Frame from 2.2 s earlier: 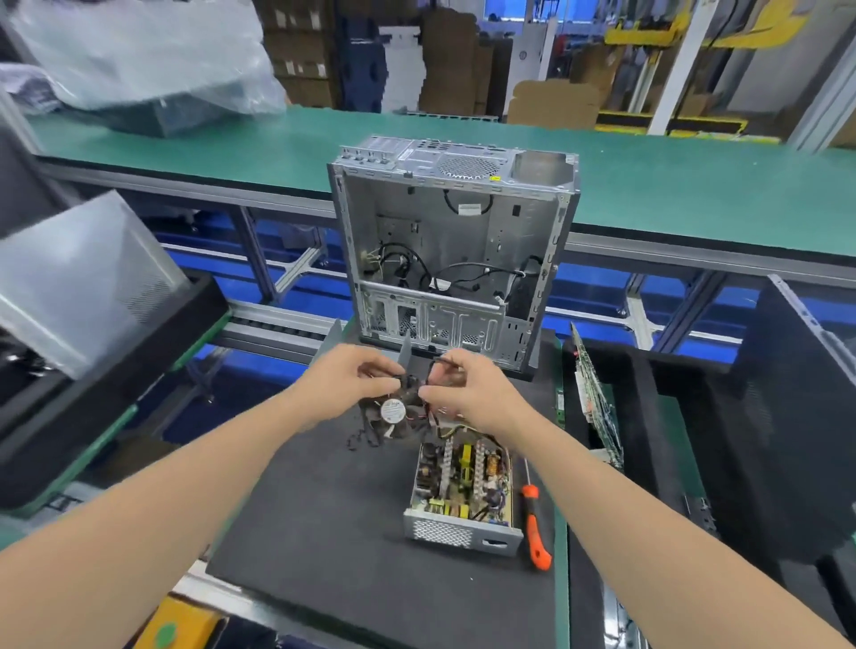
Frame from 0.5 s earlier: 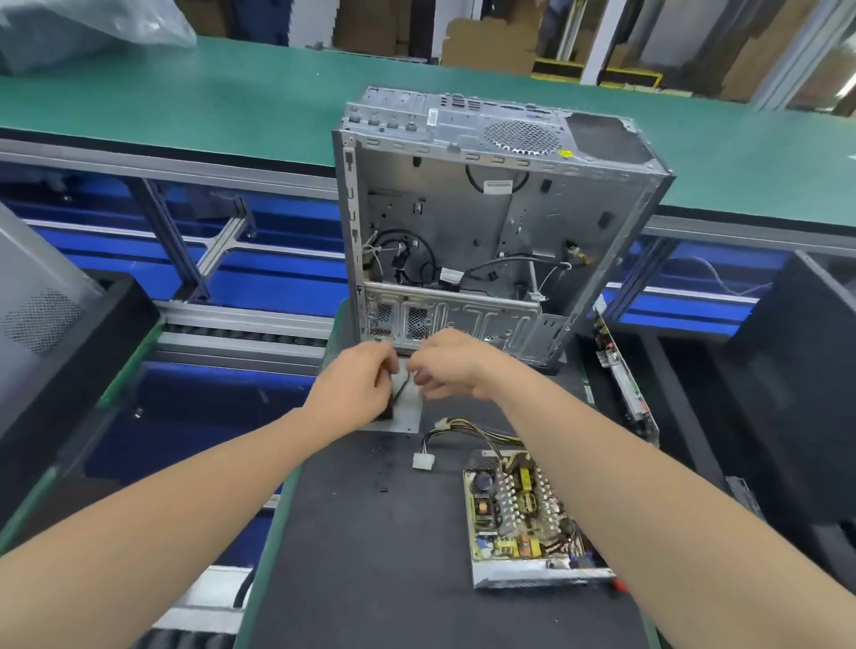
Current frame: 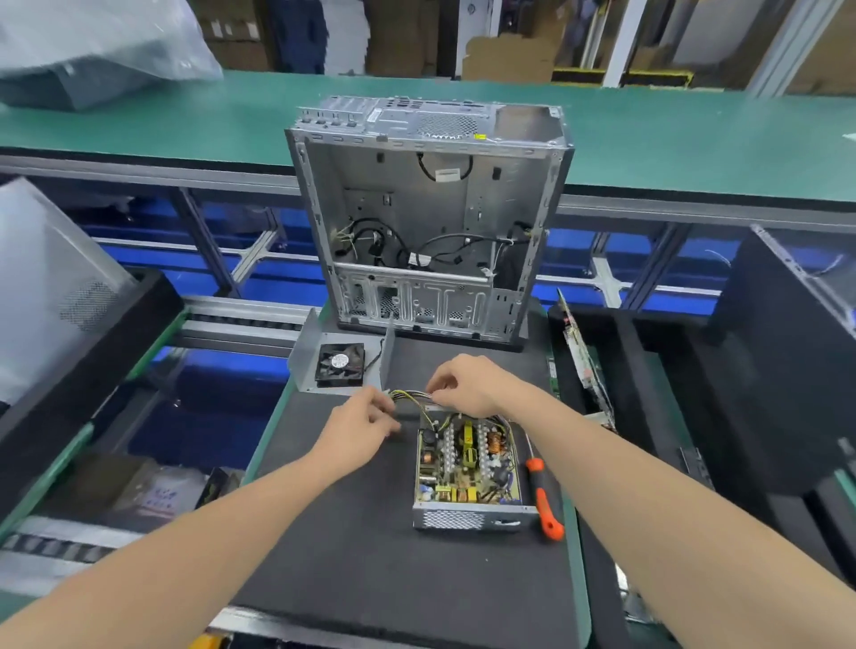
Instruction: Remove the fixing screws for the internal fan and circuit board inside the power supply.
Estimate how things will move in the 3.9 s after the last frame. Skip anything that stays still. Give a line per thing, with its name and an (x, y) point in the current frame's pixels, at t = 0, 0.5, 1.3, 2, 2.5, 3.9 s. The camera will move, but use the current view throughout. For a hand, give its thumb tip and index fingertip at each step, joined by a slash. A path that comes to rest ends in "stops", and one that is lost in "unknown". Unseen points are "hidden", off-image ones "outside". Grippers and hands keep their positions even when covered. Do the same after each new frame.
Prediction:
orange-handled screwdriver: (542, 491) (542, 491) (542, 491) (541, 483) (579, 386) (500, 413)
left hand: (389, 425)/(393, 414) (439, 402)/(451, 384) (511, 368)/(515, 353) (502, 490)/(501, 421) (486, 403)/(489, 360) (490, 466)/(495, 463)
right hand: (437, 394)/(430, 394) (498, 401)/(481, 388) (504, 399)/(502, 389) (531, 499)/(553, 480) (553, 377)/(553, 374) (484, 436)/(494, 425)

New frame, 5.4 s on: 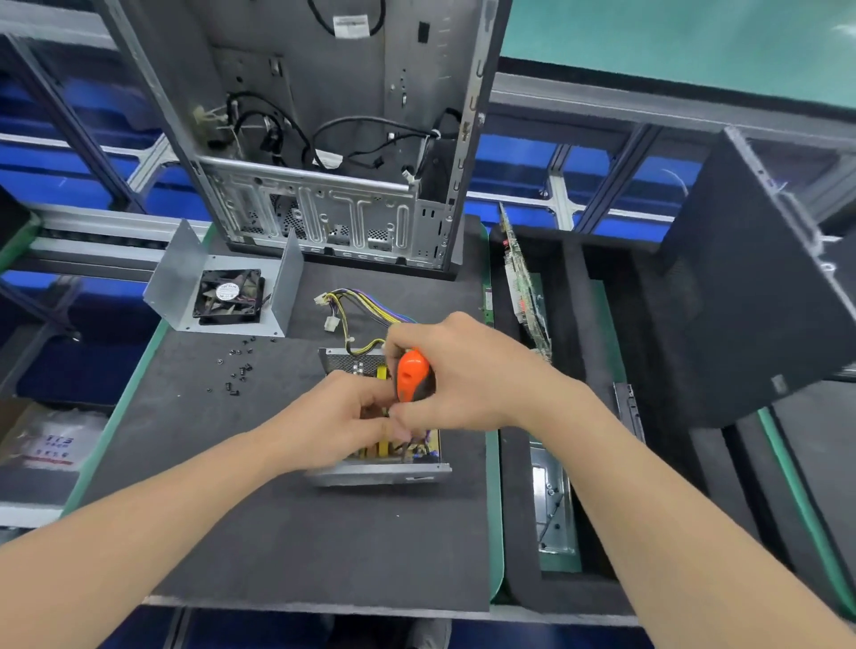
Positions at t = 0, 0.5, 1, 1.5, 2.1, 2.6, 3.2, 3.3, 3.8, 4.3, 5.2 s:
orange-handled screwdriver: (413, 379) (404, 391) (395, 447) (411, 436) (426, 431) (411, 418) (407, 413) (413, 410) (404, 394) (410, 407) (403, 407)
left hand: (411, 429)/(419, 426) (442, 449)/(446, 449) (414, 435)/(414, 444) (425, 448)/(429, 447) (428, 445)/(427, 451) (424, 443)/(429, 443) (423, 435)/(427, 440) (423, 435)/(428, 436) (422, 433)/(426, 439) (422, 434)/(428, 437) (421, 430)/(428, 430)
right hand: (395, 413)/(404, 373) (395, 394)/(423, 391) (369, 408)/(413, 380) (423, 461)/(401, 438) (433, 455)/(416, 439) (404, 417)/(418, 402) (394, 399)/(418, 393) (410, 434)/(404, 420) (381, 380)/(421, 388) (362, 387)/(439, 374) (404, 420)/(400, 404)

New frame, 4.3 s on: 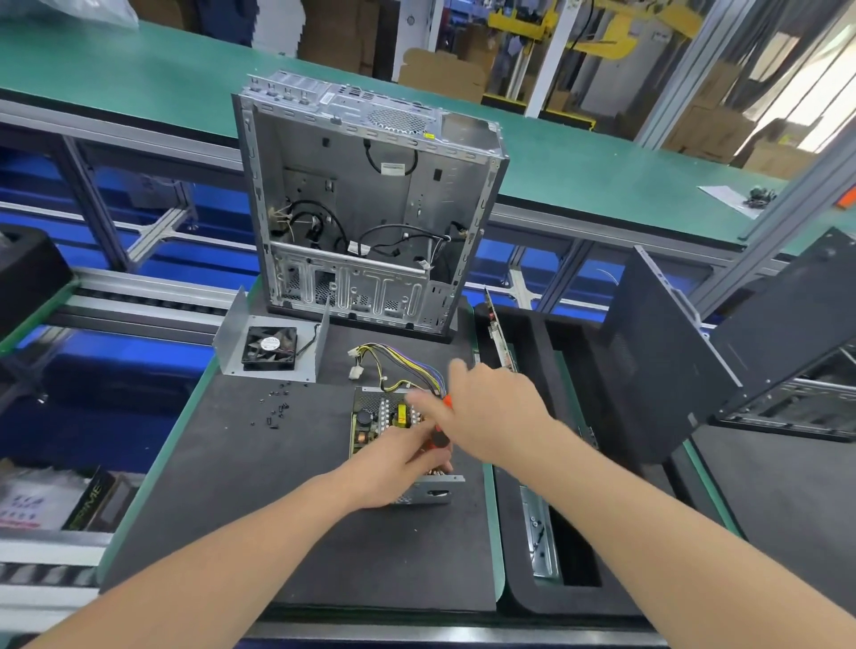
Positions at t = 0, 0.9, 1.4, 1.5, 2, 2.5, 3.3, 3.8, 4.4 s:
orange-handled screwdriver: (444, 418) (437, 419) (433, 425) (434, 416) (438, 426) (435, 423) (426, 409) (420, 401) (417, 394)
left hand: (445, 447)/(447, 452) (442, 445)/(446, 448) (447, 449)/(446, 456) (443, 448)/(445, 458) (445, 448)/(443, 456) (443, 452)/(447, 461) (448, 453)/(445, 463) (428, 448)/(430, 436) (411, 435)/(416, 418)
right hand: (413, 401)/(462, 395) (439, 428)/(435, 417) (419, 401)/(443, 409) (425, 418)/(431, 413) (417, 400)/(459, 404) (416, 435)/(436, 412) (410, 411)/(451, 420) (419, 426)/(410, 399) (398, 397)/(407, 386)

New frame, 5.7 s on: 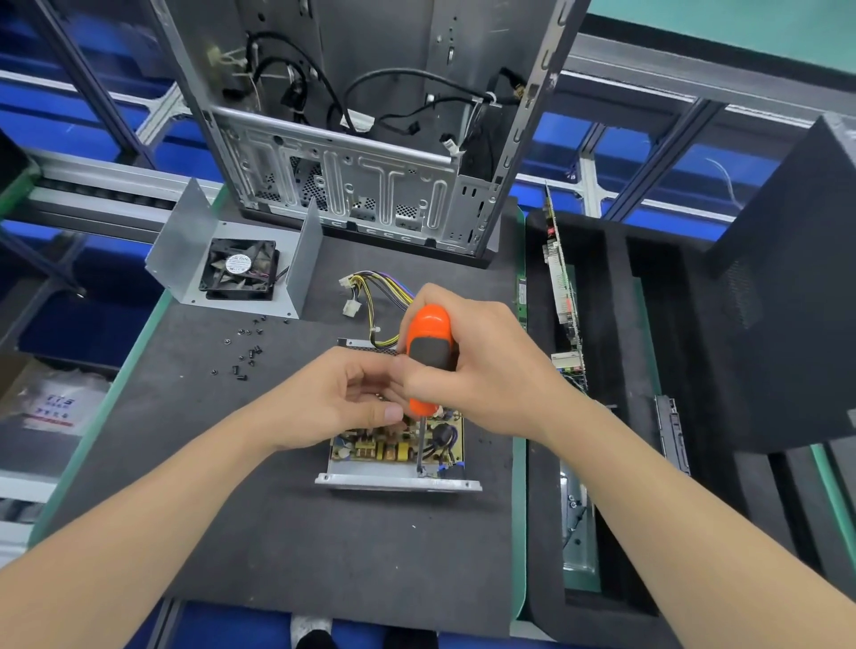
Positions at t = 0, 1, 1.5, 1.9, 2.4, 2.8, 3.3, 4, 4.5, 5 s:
orange-handled screwdriver: (428, 364) (409, 311) (384, 295) (323, 260) (322, 258) (358, 273) (463, 355) (424, 390) (463, 386) (463, 372)
power supply circuit board with wires: (399, 431) (399, 431) (399, 431) (399, 431) (399, 431) (399, 431) (399, 431) (395, 426) (415, 429) (422, 419)
perforated metal power supply base: (397, 475) (397, 475) (397, 475) (397, 475) (397, 475) (397, 475) (397, 475) (402, 480) (403, 473) (410, 462)
left hand: (405, 412)/(429, 390) (390, 446)/(383, 439) (334, 424)/(334, 425) (242, 349)/(232, 355) (237, 343)/(227, 343) (248, 339)/(243, 339) (370, 383)/(381, 371) (420, 483)/(350, 348) (421, 493)/(372, 385) (398, 482)/(361, 476)
right hand: (396, 371)/(411, 344) (362, 308)/(390, 293) (336, 291)/(363, 276) (292, 242)/(318, 235) (314, 233)/(328, 228) (367, 259)/(387, 256) (466, 372)/(458, 329) (412, 402)/(434, 407) (455, 398)/(475, 421) (457, 386)/(477, 401)

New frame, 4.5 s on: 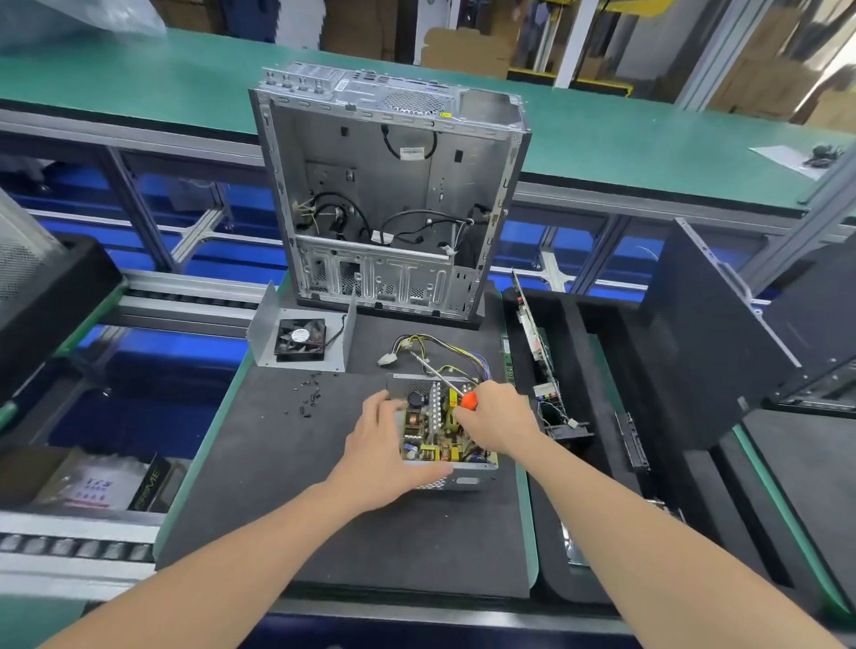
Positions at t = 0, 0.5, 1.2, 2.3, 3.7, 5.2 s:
orange-handled screwdriver: (472, 401) (471, 390) (481, 403) (494, 372) (458, 387) (475, 508)
power supply circuit board with wires: (444, 427) (448, 419) (455, 428) (473, 406) (439, 372) (446, 371)
perforated metal power supply base: (435, 471) (439, 462) (428, 462) (382, 481) (378, 496) (371, 476)
left hand: (453, 467)/(408, 407) (434, 468)/(409, 464) (426, 476)/(398, 468) (365, 530)/(357, 520) (420, 512)/(418, 408) (452, 459)/(467, 460)
right hand: (467, 412)/(483, 424) (467, 402)/(483, 408) (475, 415)/(495, 418) (487, 382)/(502, 389) (447, 399)/(455, 395) (464, 466)/(475, 478)

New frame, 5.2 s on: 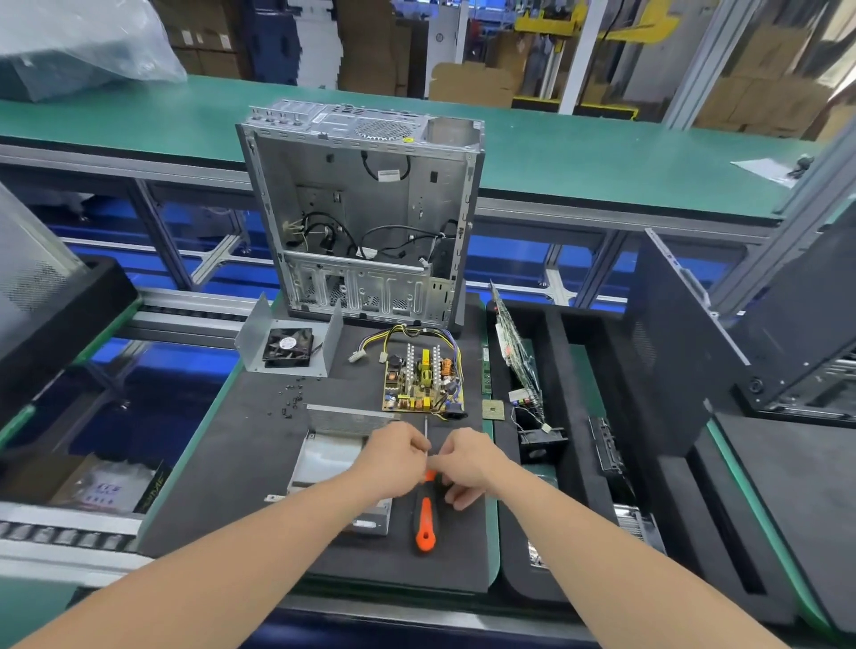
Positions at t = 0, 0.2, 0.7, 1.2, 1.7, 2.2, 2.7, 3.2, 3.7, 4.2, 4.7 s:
orange-handled screwdriver: (427, 498) (426, 498) (431, 498) (374, 445) (59, 556) outside outside outside outside stops
left hand: (414, 454)/(429, 456) (424, 467)/(421, 467) (427, 476)/(437, 472) (380, 425)/(385, 424) (53, 534)/(47, 539) outside outside outside (63, 611)/(72, 587) (78, 621)/(100, 589) (76, 630)/(81, 615)
right hand: (429, 463)/(441, 476) (439, 470)/(447, 477) (434, 487)/(440, 479) (373, 425)/(373, 430) (48, 546)/(48, 555) outside outside outside (94, 587)/(97, 589) (139, 589)/(130, 609) (98, 623)/(113, 612)

